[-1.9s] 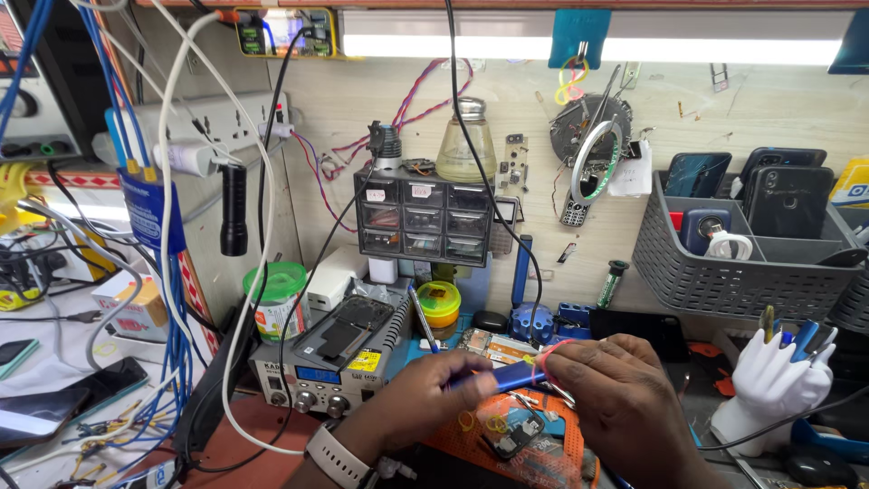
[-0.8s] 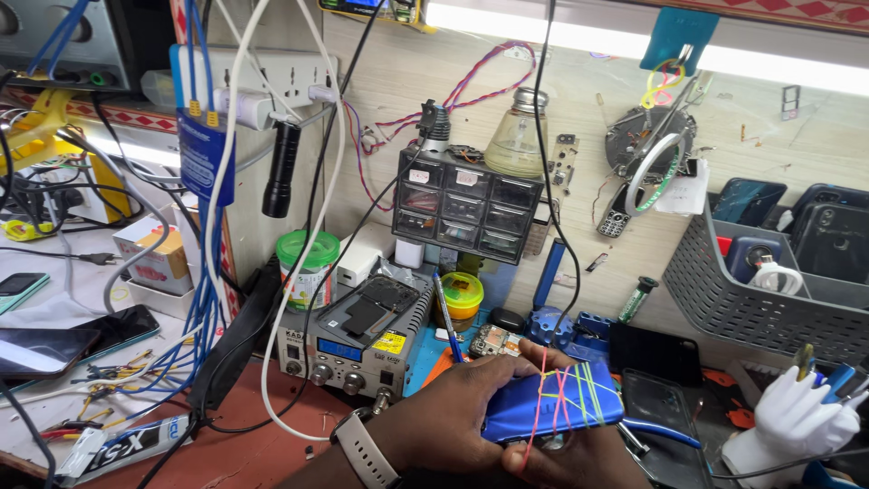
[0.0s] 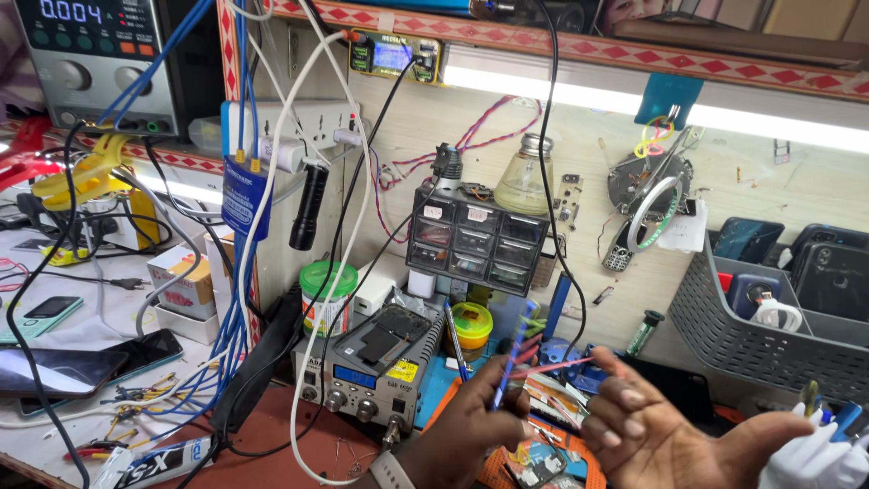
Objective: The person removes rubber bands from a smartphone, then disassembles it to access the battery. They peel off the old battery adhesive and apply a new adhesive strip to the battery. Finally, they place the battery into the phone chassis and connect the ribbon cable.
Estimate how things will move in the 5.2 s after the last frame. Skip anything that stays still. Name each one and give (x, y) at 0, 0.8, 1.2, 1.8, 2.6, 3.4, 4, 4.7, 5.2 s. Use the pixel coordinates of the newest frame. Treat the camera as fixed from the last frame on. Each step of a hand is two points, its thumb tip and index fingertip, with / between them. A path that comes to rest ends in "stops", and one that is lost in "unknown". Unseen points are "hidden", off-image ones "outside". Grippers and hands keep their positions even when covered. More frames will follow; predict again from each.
blue smartphone with rubber bands: (513, 356) (531, 391) (528, 420) (536, 394) (533, 391) (524, 396) (541, 391) (528, 388) (534, 387)
pink rubber band: (554, 365) (518, 395) (517, 370) (517, 333) (511, 339) (508, 345) (524, 341) (519, 324) (539, 331)
left hand: (526, 429)/(539, 374) (522, 433)/(500, 375) (526, 456)/(521, 459) (515, 376)/(522, 380) (514, 380)/(516, 381) (469, 341)/(506, 380) (512, 380)/(523, 394) (504, 373)/(518, 376) (512, 380)/(534, 366)
right hand: (792, 420)/(610, 369) outside/(540, 440) (546, 448)/(550, 400) (556, 407)/(573, 376) (506, 437)/(564, 370) (499, 446)/(559, 371) (505, 432)/(572, 370) (524, 431)/(536, 383) (541, 405)/(529, 387)

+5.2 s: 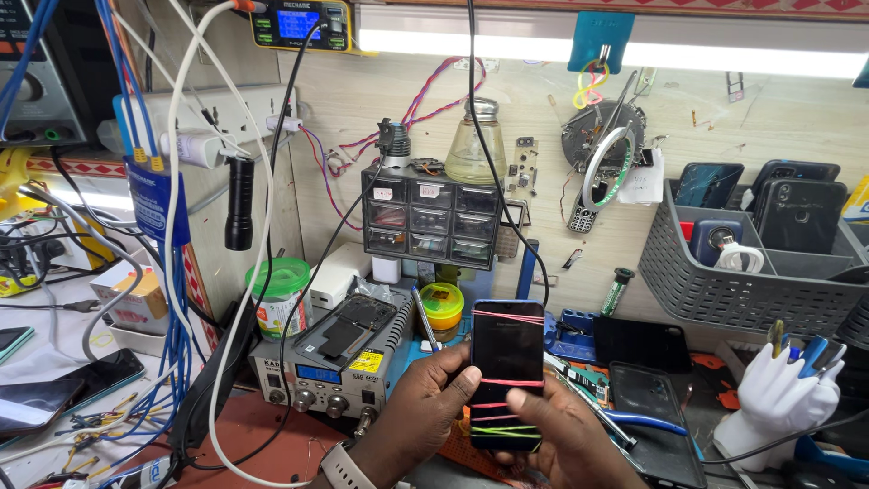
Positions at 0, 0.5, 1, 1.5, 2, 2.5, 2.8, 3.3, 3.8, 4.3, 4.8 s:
blue smartphone with rubber bands: (506, 375) (502, 371) (506, 374) (496, 373) (505, 376) (491, 384) (483, 404) (487, 433) (468, 404) (471, 401) (481, 393)
pink rubber band: (508, 316) (504, 308) (507, 312) (498, 310) (507, 317) (487, 329) (484, 344) (490, 366) (455, 338) (461, 341) (474, 335)
left hand: (480, 372)/(503, 354) (473, 360)/(499, 350) (474, 364)/(503, 351) (457, 349)/(495, 342) (470, 365)/(504, 352) (441, 340)/(476, 374) (472, 368)/(490, 370) (458, 349)/(489, 357) (408, 325)/(449, 320) (457, 362)/(467, 332) (432, 349)/(475, 324)
right hand: (515, 393)/(506, 374) (521, 447)/(499, 362) (498, 434)/(502, 365) (512, 400)/(499, 369) (535, 366)/(500, 388) (515, 373)/(492, 405) (513, 386)/(483, 390) (513, 385)/(481, 373) (487, 484)/(462, 404) (475, 471)/(468, 405) (481, 428)/(476, 403)

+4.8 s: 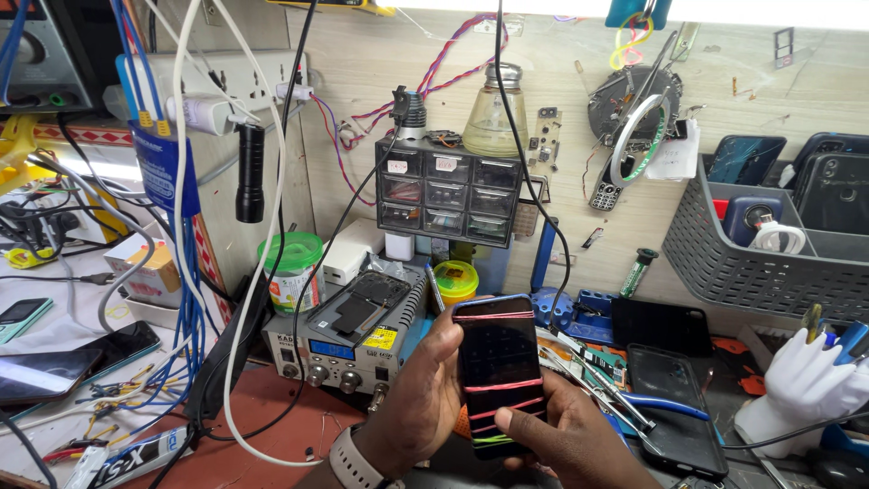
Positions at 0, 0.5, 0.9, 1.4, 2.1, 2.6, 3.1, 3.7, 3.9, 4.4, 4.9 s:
blue smartphone with rubber bands: (501, 375) (510, 377) (509, 376) (515, 358) (515, 359) (515, 358) (518, 356) (515, 347) (477, 355) (497, 365) (509, 395)
pink rubber band: (494, 315) (503, 317) (502, 313) (522, 293) (523, 293) (524, 291) (527, 289) (526, 281) (531, 289) (542, 307) hidden
left hand: (452, 328)/(497, 303) (450, 334)/(504, 298) (446, 326)/(509, 304) (506, 393)/(521, 334) (515, 380)/(524, 347) (487, 341)/(523, 346) (511, 412)/(520, 339) (508, 364)/(505, 309) (499, 349)/(510, 333) (474, 328)/(540, 360) (498, 366)/(527, 381)
right hand: (499, 410)/(493, 384) (517, 381)/(506, 384) (547, 358)/(512, 377) (544, 395)/(515, 351) (541, 398)/(513, 353) (543, 384)/(514, 353) (554, 370)/(516, 355) (593, 343)/(514, 342) (613, 345)/(502, 359) (557, 371)/(551, 369) (584, 357)/(552, 362)

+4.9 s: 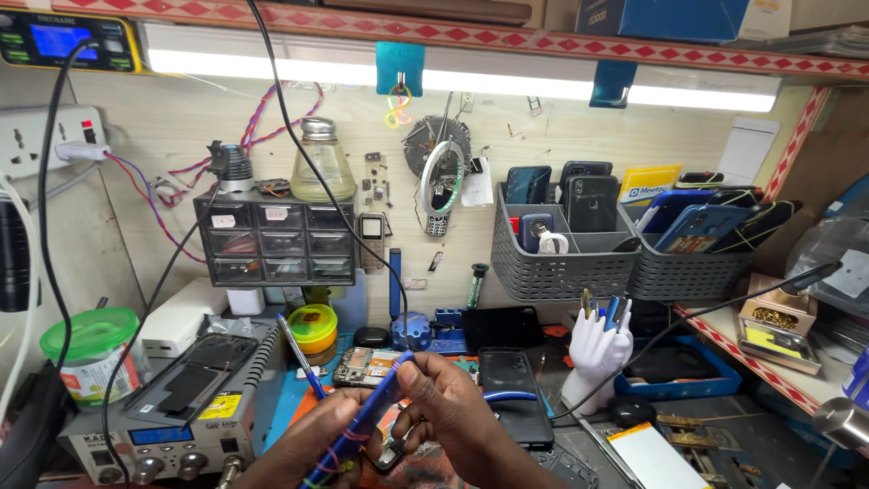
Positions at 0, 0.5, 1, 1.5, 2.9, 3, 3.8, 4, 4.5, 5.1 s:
blue smartphone with rubber bands: (364, 421) (447, 334) (720, 194) (698, 174) hidden hidden (601, 214) stops
black plastic motherboard cover: (390, 452) (390, 452) (390, 452) hidden (369, 448) (374, 449) (376, 433) (357, 476) stops
metal tweezers: (457, 390) (457, 390) (457, 390) (457, 390) hidden hidden (441, 374) (447, 379) (478, 360) (498, 377)
left hand: (341, 396)/(377, 402) (324, 360)/(362, 380) (362, 390)/(384, 415) (362, 399)/(383, 433) (354, 393)/(354, 396) (356, 396)/(355, 398) (356, 408)/(357, 408) (340, 420)/(345, 410) (348, 429)/(348, 414) (348, 426)/(346, 412)
right hand: (408, 367)/(391, 379) (494, 308)/(498, 300) (693, 176)/(786, 157) (692, 156)/(773, 138) (398, 463)/(377, 442) (402, 458)/(383, 438) (434, 395)/(441, 358) (436, 404)/(446, 366) (462, 375)/(482, 355) (471, 361)/(478, 326)

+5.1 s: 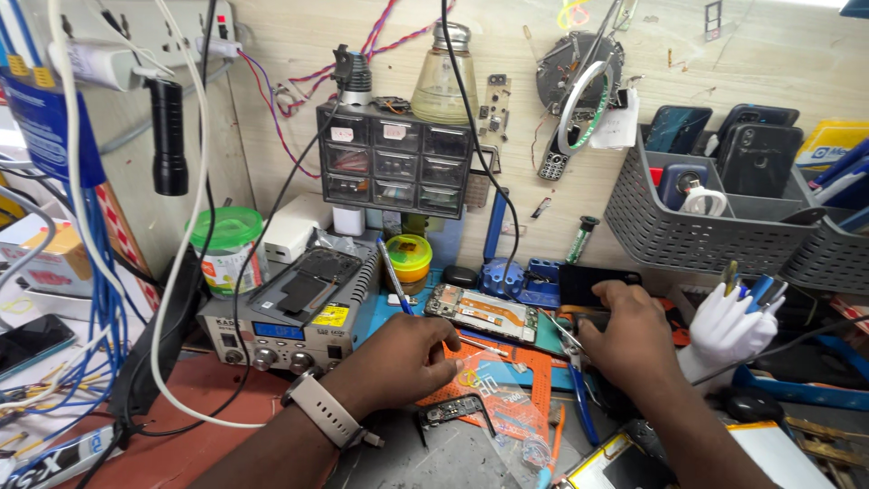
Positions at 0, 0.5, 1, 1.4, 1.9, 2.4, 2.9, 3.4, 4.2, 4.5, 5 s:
white phone battery: (774, 456) (774, 456) (774, 456) (774, 456) (774, 456) (784, 471) (795, 414) (454, 343) (450, 334) (453, 328) (466, 328)
metal tweezers: (609, 347) (624, 365) stops
teal pry tool: (548, 336) (545, 347) (545, 422) outside outside outside outside hidden hidden hidden hidden
left hand: (455, 365)/(451, 352) (446, 301)/(440, 269) (499, 378)/(481, 366) (476, 356)/(465, 349) (470, 351)/(466, 336) (469, 353)/(466, 344) (476, 331)/(467, 349) (453, 321)/(459, 317) (435, 310)/(445, 317) (438, 307)/(447, 317) (455, 324)/(454, 310)
right hand: (584, 325)/(598, 289) (521, 357)/(520, 341) (584, 302)/(580, 302) (623, 280)/(630, 279) (490, 370)/(505, 370) outside/(844, 464) (784, 419)/(793, 401) (492, 355)/(503, 319) (494, 371)/(527, 306) (494, 362)/(523, 308) (515, 312)/(494, 325)

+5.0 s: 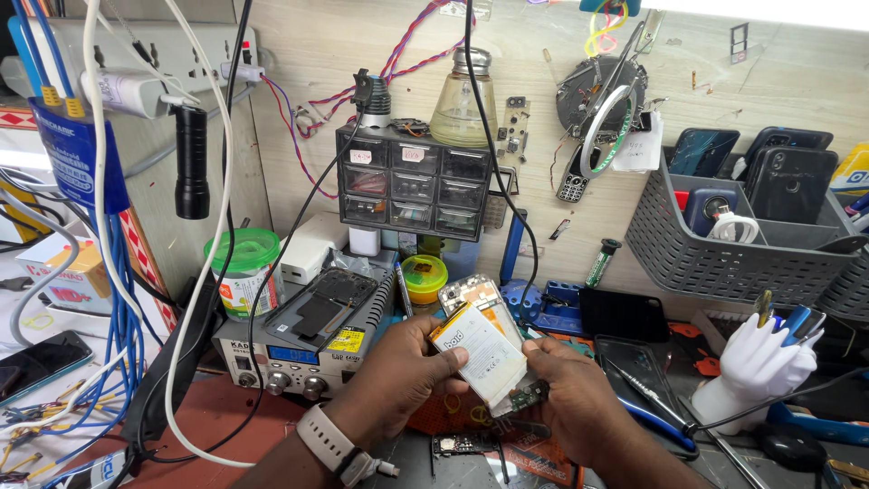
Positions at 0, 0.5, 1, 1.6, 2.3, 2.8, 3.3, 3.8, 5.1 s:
open phone chassis: (494, 342) (484, 343) (479, 337) (477, 334) (468, 345) (467, 347) (477, 358) (460, 393) (456, 422)
white phone battery: (481, 353) (488, 357) (482, 351) (479, 349) (471, 357) (492, 371) (510, 384) (526, 395) (509, 403)
white adhesive tape roll: (608, 130) (608, 130) (608, 130) (608, 130) (608, 130) (608, 130) (608, 130) (608, 130) (481, 313)
left hand: (468, 350)/(468, 333) (466, 345)/(454, 339) (464, 337)/(466, 356) (465, 339)/(477, 337) (470, 343)/(476, 341) (491, 349)/(454, 291) (513, 368)/(459, 294) (454, 355)/(432, 324) (476, 356)/(472, 350)
right hand: (531, 337)/(510, 350) (489, 354)/(495, 354) (486, 371)/(492, 344) (489, 373)/(482, 345) (485, 377)/(488, 348) (469, 420)/(444, 378) (477, 439)/(452, 409) (545, 375)/(545, 344) (494, 390)/(493, 337)

